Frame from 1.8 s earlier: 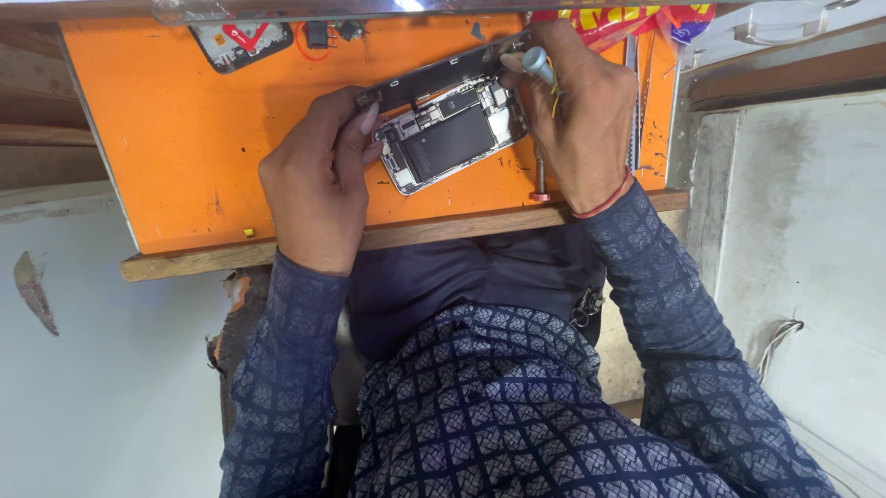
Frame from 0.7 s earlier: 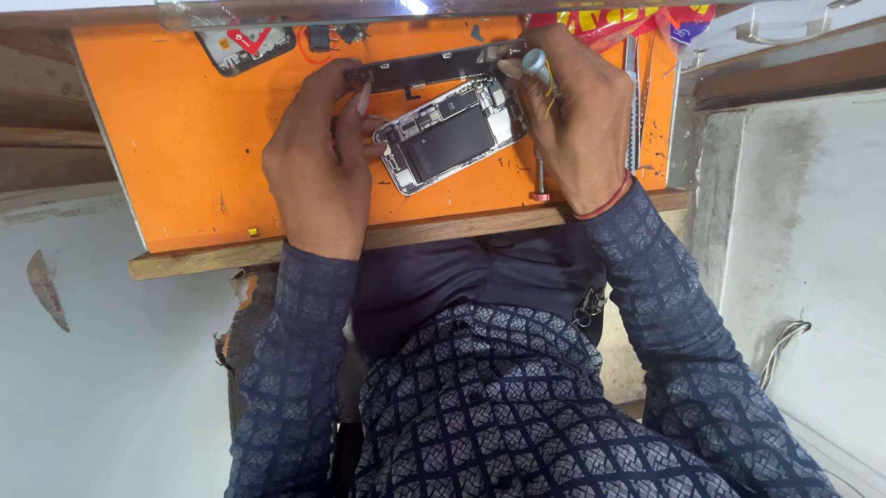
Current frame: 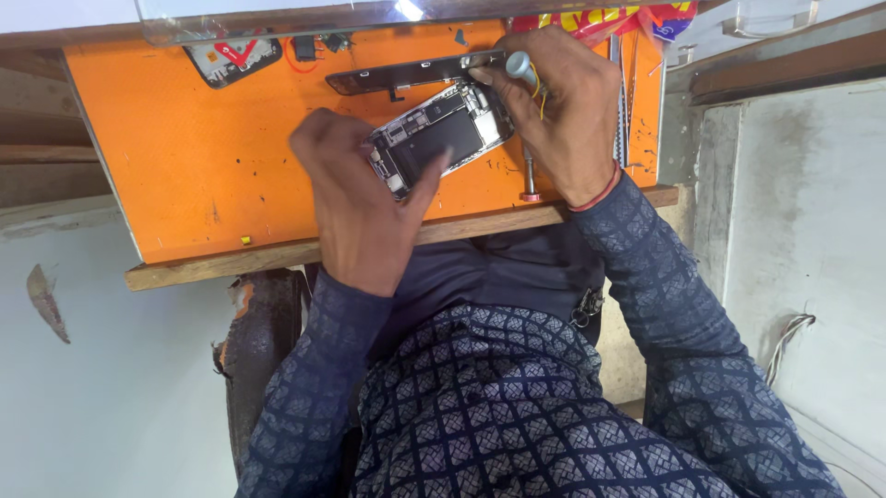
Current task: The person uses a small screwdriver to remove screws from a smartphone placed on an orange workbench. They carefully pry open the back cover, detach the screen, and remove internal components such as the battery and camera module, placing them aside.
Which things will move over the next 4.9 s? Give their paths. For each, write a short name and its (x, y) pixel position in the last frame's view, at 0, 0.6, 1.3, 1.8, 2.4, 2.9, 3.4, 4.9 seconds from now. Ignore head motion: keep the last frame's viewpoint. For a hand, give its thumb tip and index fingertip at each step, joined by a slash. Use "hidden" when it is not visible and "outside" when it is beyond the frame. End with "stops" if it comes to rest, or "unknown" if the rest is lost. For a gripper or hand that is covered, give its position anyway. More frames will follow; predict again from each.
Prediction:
opened smartphone body: (440, 138) (435, 149) (433, 152) (435, 151) (435, 149) (435, 150) (434, 150) (444, 115)
black phone screen panel: (415, 72) (417, 80) (412, 71) (413, 63) (418, 63) (420, 62) (433, 44) outside
screwdriver with pale blue cap: (526, 73) (530, 93) (533, 83) (536, 74) (539, 72) (542, 72) (565, 58) outside
left hand: (439, 159)/(360, 123) (445, 191)/(409, 115) (442, 197)/(424, 109) (443, 197)/(428, 110) (442, 195)/(426, 110) (442, 194)/(426, 108) (440, 195)/(426, 110) (446, 160)/(427, 72)
right hand: (489, 75)/(500, 58) (486, 90)/(498, 74) (478, 90)/(497, 75) (480, 83)/(494, 72) (483, 83)/(495, 70) (486, 82)/(491, 67) (505, 63)/(521, 59) outside

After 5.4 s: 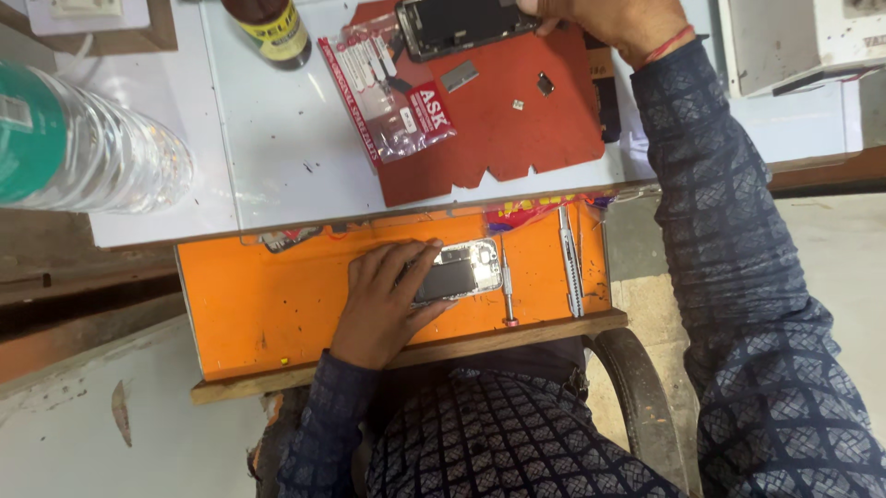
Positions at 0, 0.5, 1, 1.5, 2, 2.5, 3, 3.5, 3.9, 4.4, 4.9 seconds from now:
opened smartphone body: (447, 273) (447, 280) (472, 279) (465, 284) (466, 284) (455, 281) (453, 298) (441, 288) stops
screwdriver with pale blue cap: (618, 118) (593, 191) (568, 266) (561, 259) (550, 270) stops
left hand: (447, 307)/(435, 244) (448, 311)/(432, 249) (440, 320)/(417, 245) (436, 319)/(415, 251) (438, 322)/(417, 253) (444, 313)/(419, 259) (443, 334)/(424, 274) (470, 395)/(459, 331) (470, 373)/(453, 316) stops
right hand: (537, 1)/(537, 14) (601, 64)/(577, 102) (590, 256)/(560, 252) (552, 264)/(561, 236) (548, 281)/(555, 266) (484, 308)/(484, 284) (465, 331)/(473, 249) (571, 269)/(579, 248) (571, 271)/(572, 255) (564, 269)/(569, 252) (559, 272)/(563, 263)

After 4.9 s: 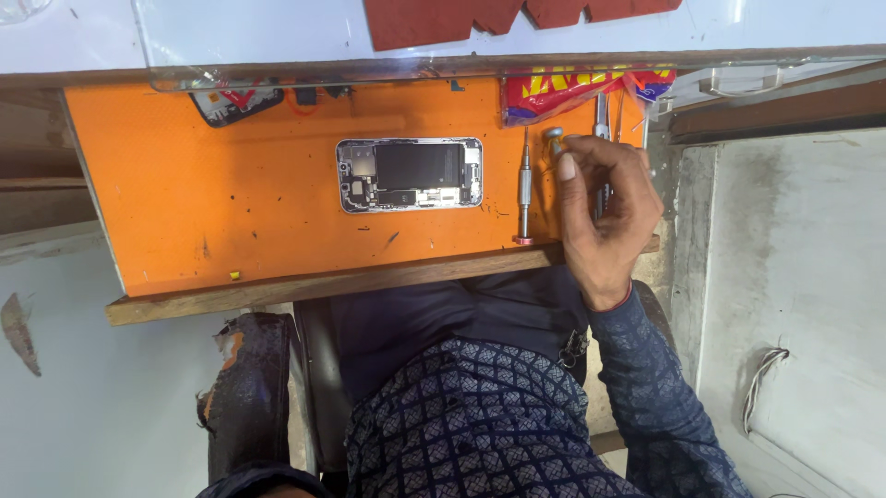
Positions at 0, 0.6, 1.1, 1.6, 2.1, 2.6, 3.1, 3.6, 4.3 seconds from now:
silver screwdriver with red cap: (525, 187) (525, 180) (564, 171) (552, 159) (547, 132) (568, 118) (545, 121) (517, 113) (496, 127)
left hand: (460, 288)/(439, 215) (455, 275)/(434, 199) (443, 228)/(418, 135) (432, 220)/(411, 135) (435, 227)/(418, 143) (439, 227)/(420, 144) stops
right hand: (567, 161)/(573, 149) (514, 199)/(541, 198) (561, 183)/(571, 167) (551, 166)/(568, 156) (556, 122)/(634, 57) (574, 120)/(652, 66) (542, 130)/(607, 82) (529, 123)/(581, 60) (508, 135)/(542, 78)

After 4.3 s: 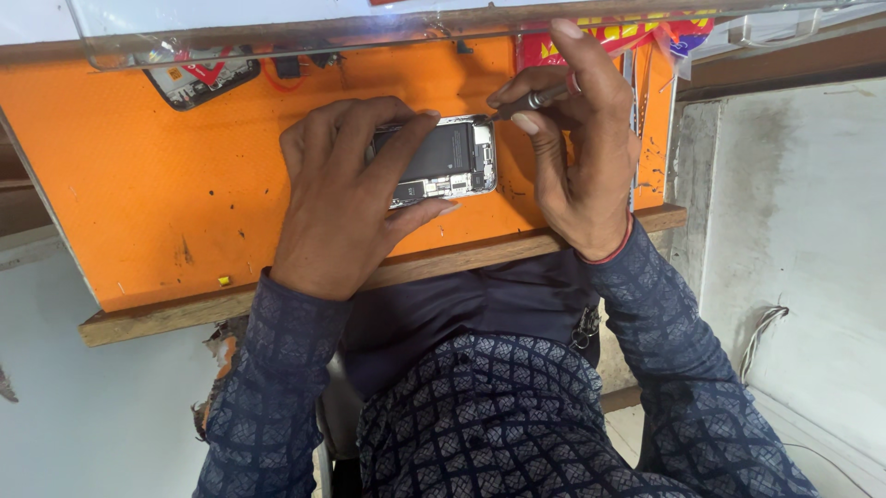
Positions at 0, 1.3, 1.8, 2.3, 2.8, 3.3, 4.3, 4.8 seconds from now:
silver screwdriver with red cap: (534, 101) (498, 118) (511, 110) (513, 100) (513, 98) (547, 86) (539, 95) (523, 98)
right hand: (522, 105)/(570, 36) (503, 110)/(492, 87) (505, 110)/(501, 77) (520, 103)/(509, 66) (491, 115)/(515, 39) (532, 95)/(579, 25) (502, 109)/(553, 44) (531, 108)/(522, 70)

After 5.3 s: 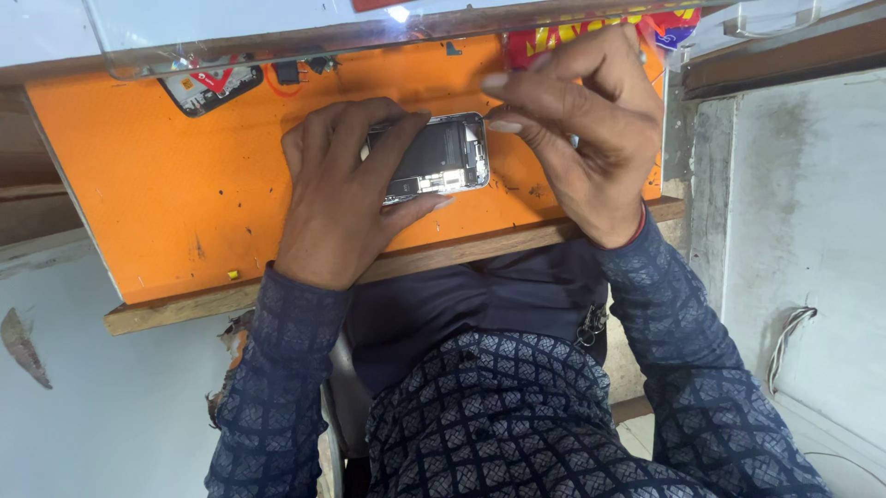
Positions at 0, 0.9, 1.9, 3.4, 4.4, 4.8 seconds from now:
silver screwdriver with red cap: (504, 109) (506, 96) (522, 99) (540, 88) (524, 110) (523, 109)
left hand: (439, 207)/(417, 121) (440, 206)/(418, 121) (444, 210)/(419, 121) (438, 137)/(431, 130) (440, 150)/(429, 140) (444, 150)/(430, 143)
right hand: (507, 108)/(500, 69) (502, 118)/(506, 44) (506, 108)/(548, 37) (511, 96)/(576, 37) (499, 118)/(562, 60) (501, 112)/(567, 55)

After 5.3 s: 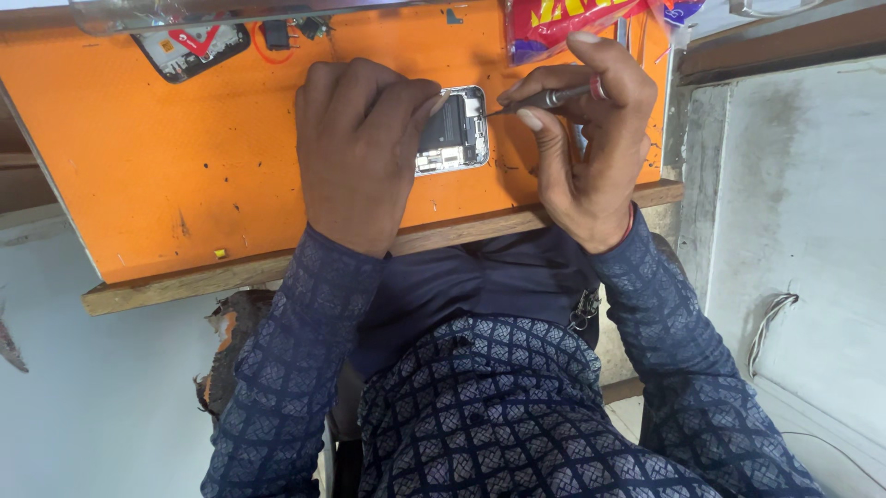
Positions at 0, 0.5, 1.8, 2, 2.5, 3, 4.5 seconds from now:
silver screwdriver with red cap: (548, 98) (541, 102) (508, 103) (510, 113) (509, 112) (518, 96) (538, 112)
left hand: (427, 108)/(423, 100) (425, 106)/(420, 101) (452, 118)/(443, 105) stops
right hand: (535, 100)/(588, 46) (526, 105)/(569, 46) (512, 114)/(507, 63) (551, 116)/(517, 66) (516, 119)/(511, 81) (505, 106)/(531, 26) (522, 117)/(563, 46)

